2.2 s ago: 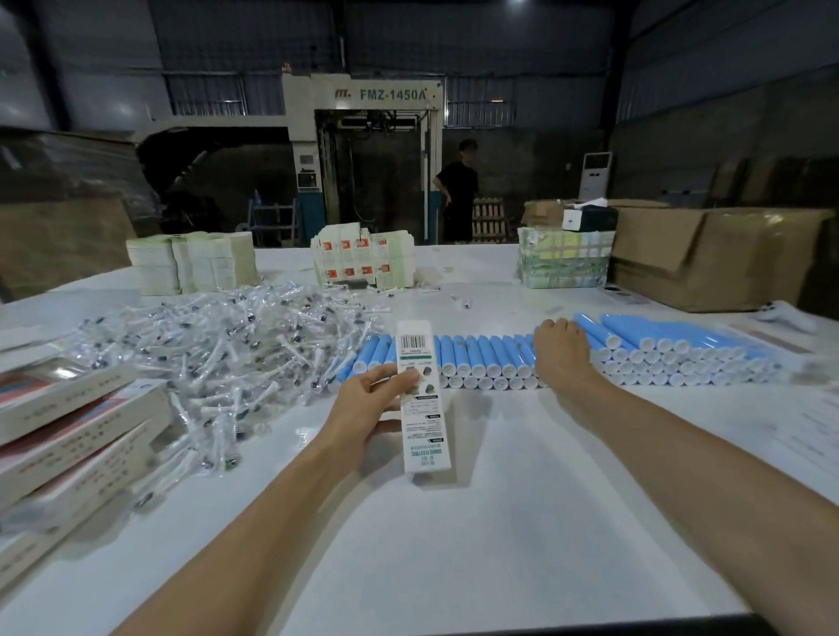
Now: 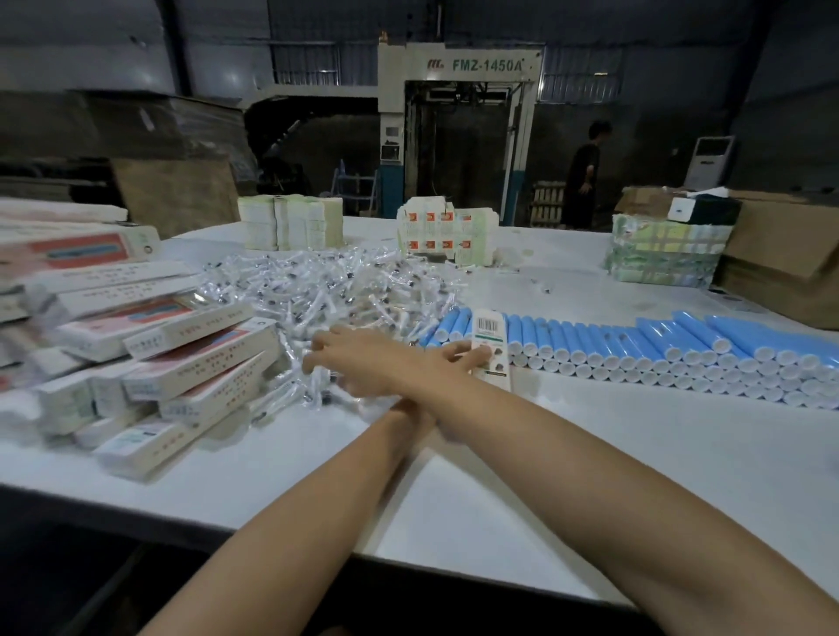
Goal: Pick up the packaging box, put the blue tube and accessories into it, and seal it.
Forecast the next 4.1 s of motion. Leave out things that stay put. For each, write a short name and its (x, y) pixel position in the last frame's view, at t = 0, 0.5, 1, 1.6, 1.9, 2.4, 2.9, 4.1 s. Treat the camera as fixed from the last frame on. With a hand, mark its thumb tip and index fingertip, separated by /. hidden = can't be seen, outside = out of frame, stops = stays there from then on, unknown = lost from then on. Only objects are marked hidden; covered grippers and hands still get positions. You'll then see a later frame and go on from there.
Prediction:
white printed packaging box: hidden hidden (496, 369) (518, 379) (522, 380) (516, 375) (518, 383) (520, 411)
clear-wrapped brush head accessory: hidden hidden (499, 254) (589, 250) (542, 275) hidden hidden hidden
right hand: (345, 370)/(305, 364) (335, 358)/(321, 368) (489, 247)/(507, 219) (591, 250)/(624, 222) (537, 278)/(544, 260) (533, 297)/(529, 288) (525, 334)/(524, 314) (561, 316)/(545, 326)

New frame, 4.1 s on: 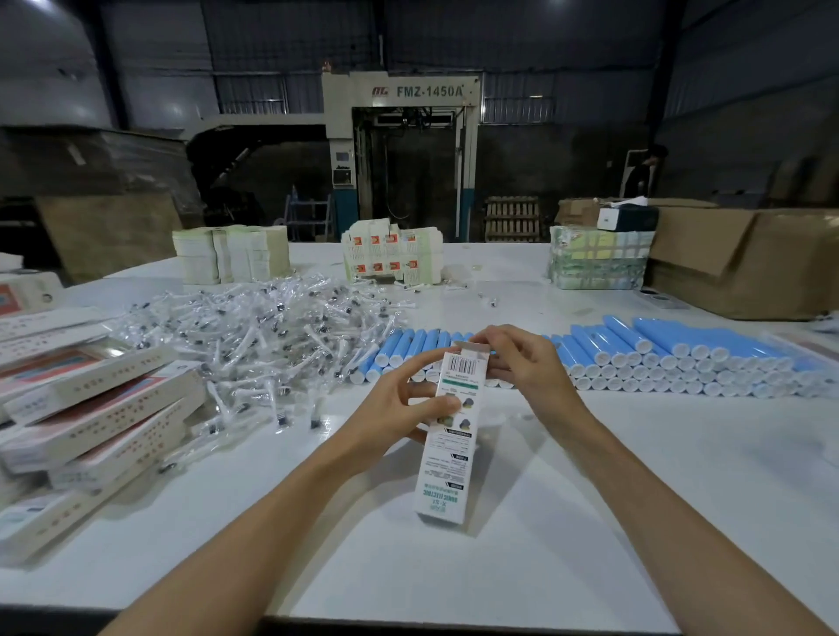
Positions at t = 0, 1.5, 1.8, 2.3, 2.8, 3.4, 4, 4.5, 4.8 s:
white printed packaging box: (452, 434) (454, 429) (454, 436) (444, 392) (607, 363) outside outside hidden hidden
left hand: (459, 397)/(454, 349) (459, 391)/(441, 342) (458, 396)/(444, 355) (431, 375)/(408, 338) (447, 390)/(441, 359) (439, 408)/(454, 387) (445, 414)/(462, 400) (432, 394)/(443, 387) (377, 396)/(383, 386)
right hand: (485, 334)/(471, 345) (461, 358)/(459, 349) (461, 362)/(460, 359) (452, 363)/(421, 381) (619, 375)/(617, 370) outside outside (444, 352)/(448, 376) (430, 376)/(421, 393)

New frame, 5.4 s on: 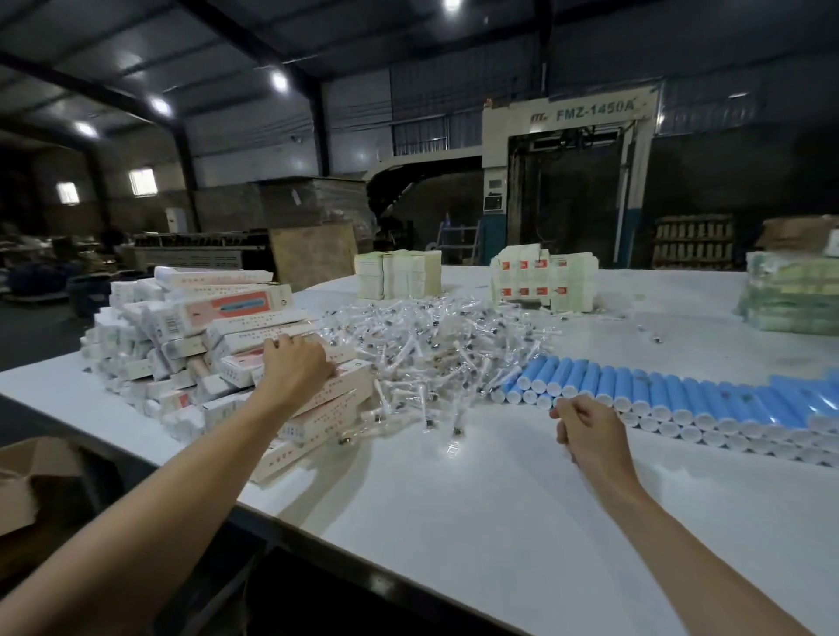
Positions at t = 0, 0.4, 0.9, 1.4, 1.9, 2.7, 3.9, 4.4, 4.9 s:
white printed packaging box: (328, 355) (328, 325) (525, 367) (595, 410) (571, 406) (597, 421) (577, 428) (563, 439) (550, 449)
left hand: (333, 363)/(309, 367) (328, 346)/(318, 310) (524, 407)/(503, 352) (577, 396)/(584, 393) (565, 399)/(567, 393) (588, 413)/(594, 393) (583, 413)/(588, 403) unknown
right hand: (562, 402)/(550, 420) (560, 402)/(549, 421) (529, 370)/(544, 360) (633, 369)/(626, 377) (809, 413)/(806, 406) (675, 302)/(653, 297) (621, 364)/(621, 356) (469, 417)/(448, 418) (527, 340)/(521, 315)

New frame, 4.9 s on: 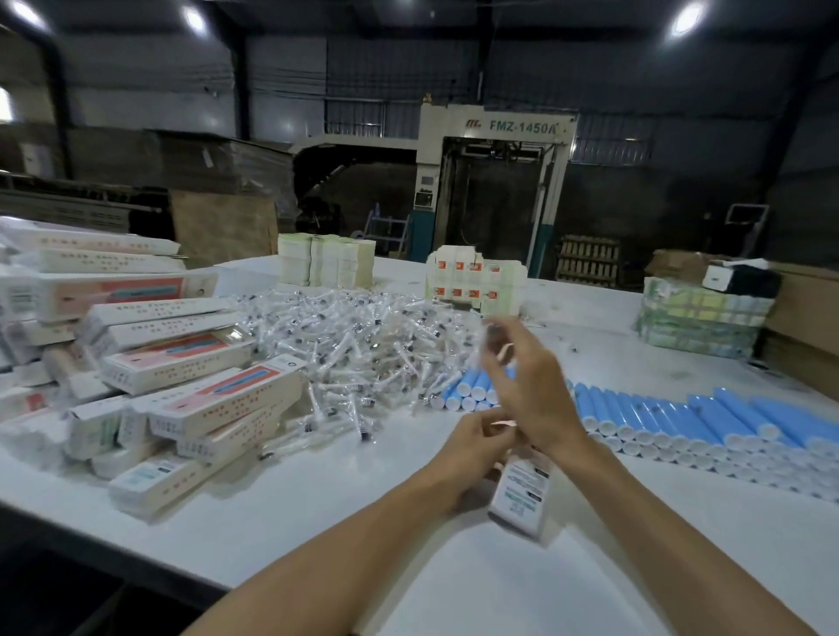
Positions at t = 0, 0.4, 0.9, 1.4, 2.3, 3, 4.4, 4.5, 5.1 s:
white printed packaging box: (524, 479) (548, 455) (558, 458) (534, 433) (525, 467) (527, 474) (527, 478) (533, 479) (527, 427)
clear-wrapped brush head accessory: (493, 341) (642, 352) (577, 360) hidden hidden hidden hidden hidden hidden
left hand: (525, 432)/(527, 424) (555, 427)/(543, 401) (565, 427)/(563, 398) (536, 416)/(530, 398) (537, 438)/(528, 385) (538, 437)/(540, 390) (543, 437)/(532, 390) (545, 438)/(532, 393) (520, 403)/(490, 370)
right hand: (485, 350)/(482, 323) (651, 349)/(657, 326) (574, 364)/(577, 353) (555, 385)/(564, 364) (565, 385)/(553, 386) (579, 377)/(559, 389) (550, 400)/(541, 396) (550, 399)/(541, 397) (543, 399)/(504, 414)

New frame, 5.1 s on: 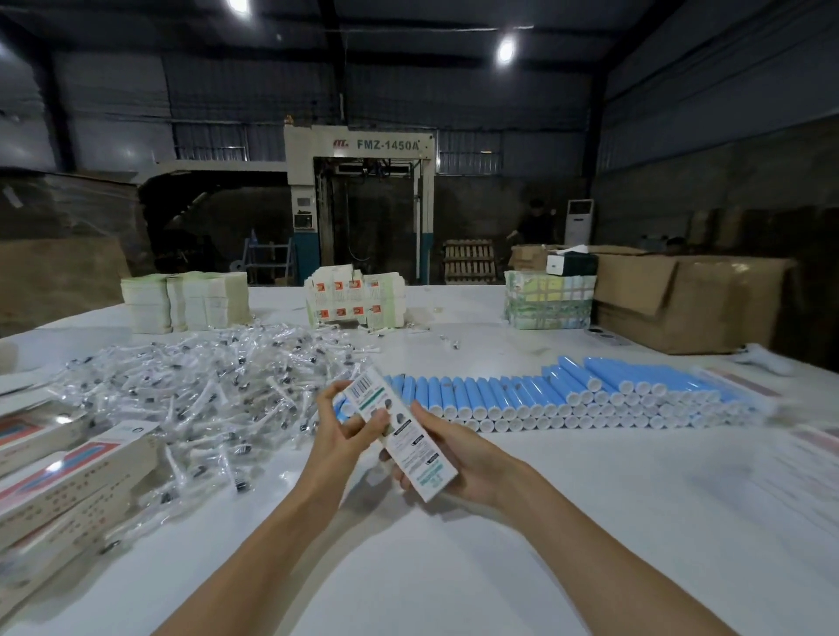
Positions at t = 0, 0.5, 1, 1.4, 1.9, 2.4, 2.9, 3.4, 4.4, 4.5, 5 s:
white printed packaging box: (400, 433) (657, 383) outside outside hidden hidden hidden hidden hidden hidden hidden
white printed packaging box: (72, 480) (72, 480) (72, 480) (72, 480) (72, 480) (72, 480) (89, 452) (343, 425) (340, 455) (339, 456) (360, 456)
left hand: (387, 412)/(358, 387) (402, 457)/(415, 425) (398, 455)/(412, 450) (404, 463)/(421, 458) (381, 458)/(400, 455) (258, 417)/(250, 395) (150, 432)/(92, 420) (321, 360)/(344, 390) (342, 416)/(373, 420) (343, 417)/(373, 422) (369, 411)/(399, 420)
right hand: (409, 403)/(379, 426) (673, 389)/(673, 388) outside outside (445, 398)/(442, 416) (410, 433)/(403, 442) (405, 436)/(398, 447) (412, 430)/(405, 439) (414, 428)/(409, 409) (433, 442)/(414, 425) (472, 366)/(467, 365)

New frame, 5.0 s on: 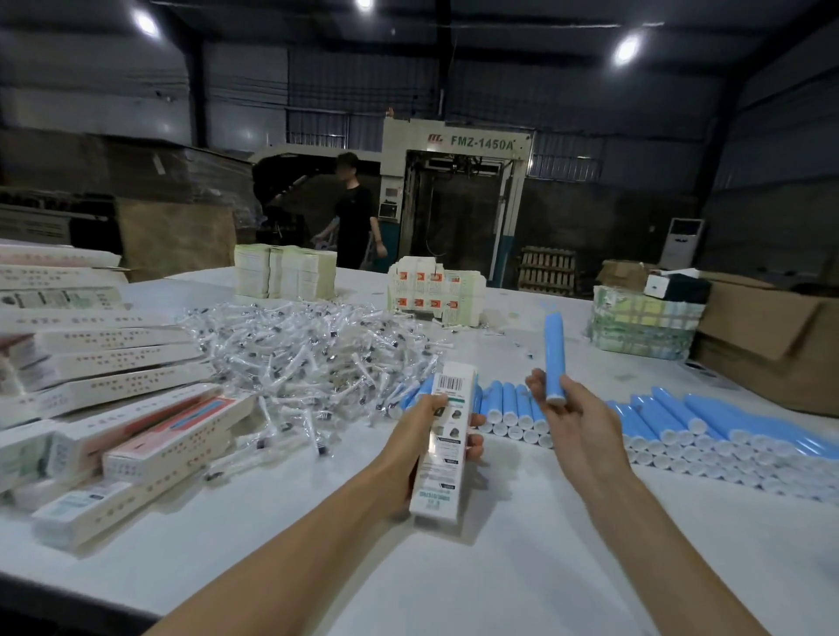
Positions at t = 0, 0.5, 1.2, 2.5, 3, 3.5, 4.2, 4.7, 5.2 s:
white printed packaging box: (444, 446) (472, 459) (467, 458) hidden (470, 451) (486, 455) (477, 440) (475, 468) (479, 487)
blue tube: (554, 357) (570, 357) (533, 360) hidden hidden hidden hidden hidden hidden
clear-wrapped brush head accessory: hidden hidden hidden hidden (567, 342) (509, 349) hidden hidden hidden
left hand: (449, 404)/(475, 419) (492, 420)/(502, 422) (487, 415)/(494, 409) unknown
right hand: (562, 378)/(556, 376) (537, 370)/(550, 358) (517, 362)/(544, 320) (333, 405)/(324, 402) (576, 330)/(595, 313) (507, 346)/(521, 331) (488, 398)/(500, 358) (492, 412)/(487, 394) (515, 398)/(505, 389)

